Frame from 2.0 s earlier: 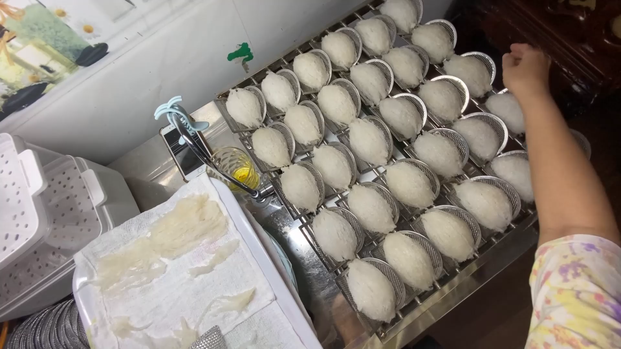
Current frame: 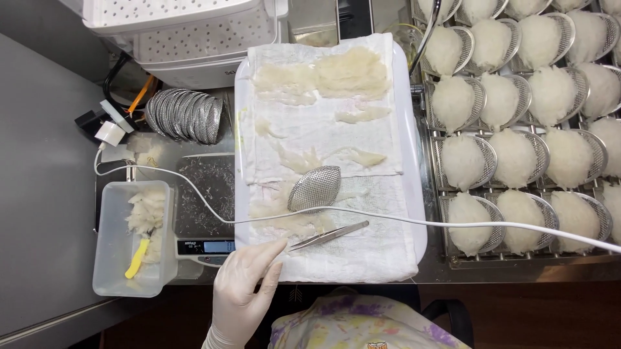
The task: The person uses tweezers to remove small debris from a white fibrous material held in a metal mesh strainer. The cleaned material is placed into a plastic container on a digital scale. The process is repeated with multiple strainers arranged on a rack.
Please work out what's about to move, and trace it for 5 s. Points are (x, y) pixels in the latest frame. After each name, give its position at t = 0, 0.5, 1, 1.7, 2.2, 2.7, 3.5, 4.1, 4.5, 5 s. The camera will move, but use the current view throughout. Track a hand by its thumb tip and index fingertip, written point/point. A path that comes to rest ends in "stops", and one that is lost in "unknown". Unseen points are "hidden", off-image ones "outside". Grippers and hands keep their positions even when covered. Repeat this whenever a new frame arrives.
metal mesh strainer filled with white fibres: hidden hidden hidden (411, 187) (395, 182) (388, 177) (390, 177) (375, 164) stops
white charging cable: (330, 207) (330, 207) (306, 75) (291, 69) stops
left hand: (278, 263)/(283, 241) (317, 260)/(330, 231) (282, 93)/(298, 78) (308, 83)/(306, 77) (295, 74)/(297, 69) (288, 85)/(311, 75) (291, 81)/(308, 77) (289, 84)/(313, 70) (293, 89)/(314, 72) (287, 86)/(310, 68)

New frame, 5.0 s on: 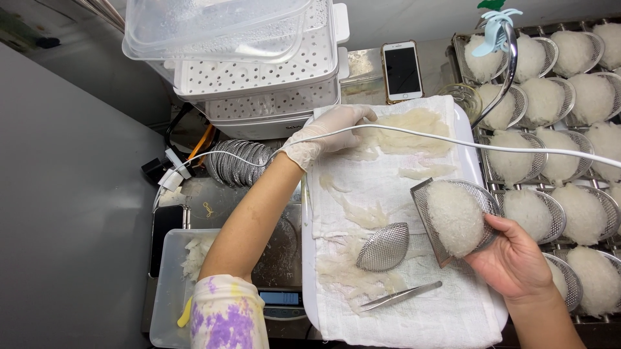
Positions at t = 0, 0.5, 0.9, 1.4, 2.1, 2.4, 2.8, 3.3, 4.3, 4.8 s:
metal mesh strainer filled with white fibres: (454, 219) (453, 219) (452, 211) (450, 207) (457, 243) (464, 248) (454, 255) (445, 254) (462, 244) (515, 245)
white charging cable: (369, 126) (369, 126) (369, 126) (369, 126) (369, 126) (369, 126) (369, 126) (369, 126) (369, 126) (384, 267)
small clump of white fibres: hidden (361, 112) (370, 115) (404, 192) (461, 233) (470, 244) (458, 232) (450, 250) hidden hidden
left hand: (354, 139)/(374, 122) (359, 131)/(374, 111) (377, 132)/(381, 102) (416, 218)/(416, 167) (476, 257)/(481, 212) (482, 274)/(490, 228) (468, 247)/(475, 206) (460, 227)/(472, 210) (410, 219)/(419, 213) outside
right hand: (489, 215)/(460, 197) (487, 216)/(459, 197) (484, 212)/(455, 188) (492, 200)/(458, 178) (488, 226)/(454, 219) (499, 228)/(453, 221) (491, 235)/(447, 230) (477, 241)/(437, 220) (469, 245)/(465, 221) (552, 257)/(529, 217)

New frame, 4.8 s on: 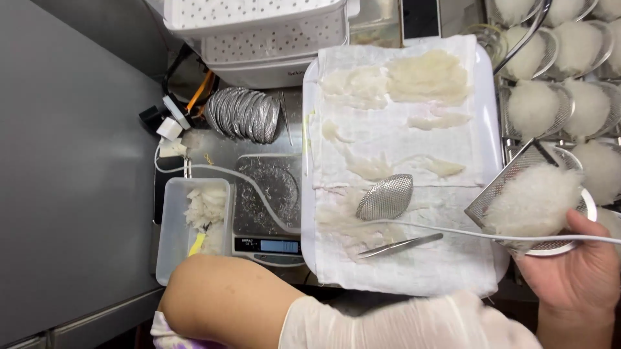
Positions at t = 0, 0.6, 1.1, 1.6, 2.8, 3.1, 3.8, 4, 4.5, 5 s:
metal mesh strainer filled with white fibres: (531, 201) (524, 203) (514, 200) (504, 193) (497, 187) (493, 178) (489, 155) (487, 151) (472, 156) (471, 156)
white charging cable: (388, 222) (437, 215) (385, 209) stops
long strip of white fibres: (354, 84) (354, 84) (354, 84) (380, 80) (384, 79) (384, 67) (401, 99) (422, 124) (443, 176) (439, 156)
left hand: (454, 330)/(460, 334) (382, 188)/(394, 202) (367, 65)/(370, 76) (377, 87)/(380, 85) (373, 94)/(380, 89) (377, 70)/(379, 69) (414, 67)/(404, 64) (430, 88)/(426, 77) (461, 130)/(448, 124) (451, 127)/(453, 108)
right hand: (572, 212)/(551, 172) (558, 217)/(547, 166) (551, 205)/(542, 169) (537, 199)/(534, 164) (529, 189)/(512, 159) (522, 178)/(513, 151) (526, 150)/(521, 122) (527, 147)/(519, 119) (512, 150)/(497, 121) (508, 148)/(492, 124)

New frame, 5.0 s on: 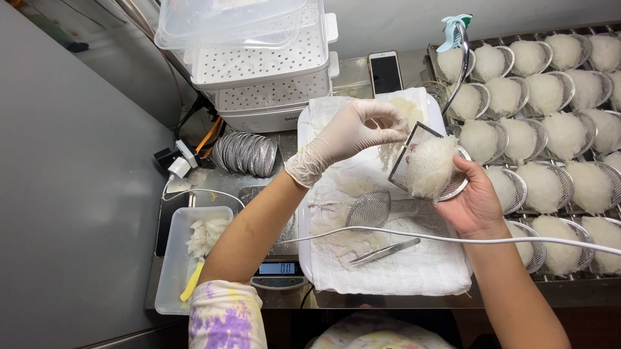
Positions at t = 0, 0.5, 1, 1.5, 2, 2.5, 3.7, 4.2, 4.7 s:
metal mesh strainer filled with white fibres: (429, 166) (427, 164) (428, 167) (424, 190) (422, 197) (420, 202) stops
long strip of white fibres: (393, 143) (391, 147) (402, 157) (430, 186) (431, 194) stops
left hand: (408, 139)/(407, 127) (408, 141)/(409, 129) (421, 162)/(419, 146) (442, 187)/(444, 172) (444, 193)/(445, 178) (445, 180)/(445, 167) (450, 180)/(443, 171) (466, 186)/(458, 181) (461, 164)/(454, 157)
right hand: (452, 156)/(441, 143) (452, 154)/(438, 142) (450, 151)/(435, 141) (447, 168)/(428, 157) (445, 178)/(424, 167) (445, 188)/(430, 178) (462, 186)/(431, 176) (469, 182)/(436, 171) (453, 187)/(430, 178)

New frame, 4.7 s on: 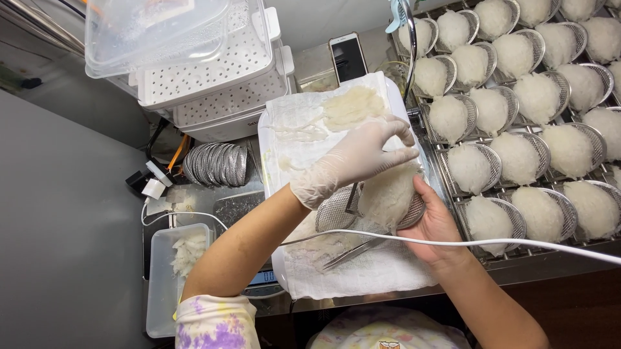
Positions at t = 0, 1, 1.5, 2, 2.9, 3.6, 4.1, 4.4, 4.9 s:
metal mesh strainer filled with white fibres: (388, 197) (401, 213) (412, 208) (422, 197) (411, 201) (412, 201) (410, 201) stops
metal tweezers: (356, 251) hidden hidden (367, 259) (354, 244) (349, 247) (348, 247) (349, 247) (361, 256)
left hand: (417, 153)/(412, 145) (378, 255)/(374, 247) (355, 251)/(366, 237) (368, 262)/(369, 255) (368, 249)/(355, 238) (364, 247)/(354, 239) (363, 244)/(355, 241) (358, 243)/(351, 244) (378, 250)/(373, 252)
right hand: (416, 176)/(394, 167) (426, 209)/(405, 191) (431, 208)/(420, 190) (444, 200)/(438, 180) (427, 200)/(421, 184) (427, 205)/(422, 187) (423, 203)/(419, 183) (423, 208)/(419, 187) (419, 208)/(414, 187)

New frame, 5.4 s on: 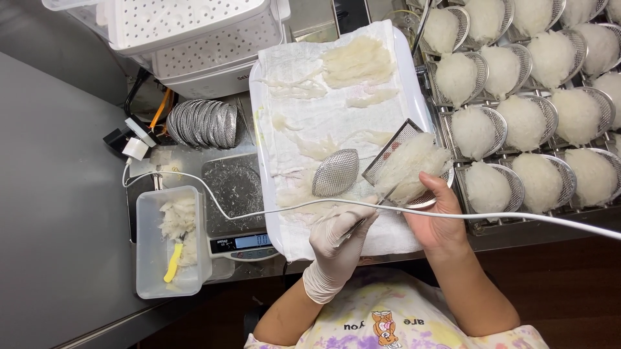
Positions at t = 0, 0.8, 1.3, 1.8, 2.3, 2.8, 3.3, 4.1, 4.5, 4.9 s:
metal mesh strainer filled with white fibres: (409, 167) (409, 166) (409, 164) (399, 183) (399, 185) (396, 186) stops
metal tweezers: (367, 216) (360, 229) (358, 223) (353, 188) (367, 190) (361, 193) (360, 194) (365, 204) stops
left hand: (377, 211)/(374, 213) (376, 223)/(368, 222) (368, 219)/(365, 215) (361, 190)/(355, 182) (382, 192)/(379, 184) (376, 194)/(373, 187) (376, 196)/(373, 186) (370, 206)/(368, 202) (371, 204)/(364, 198) (371, 204)/(362, 198)
right hand: (420, 173)/(417, 151) (421, 176)/(414, 152) (416, 193)/(410, 166) (420, 185)/(407, 165) (424, 182)/(405, 164) (421, 185)/(402, 168) (420, 187)/(401, 168) (417, 188)/(395, 170) (415, 189)/(391, 175) (415, 189)/(391, 175)

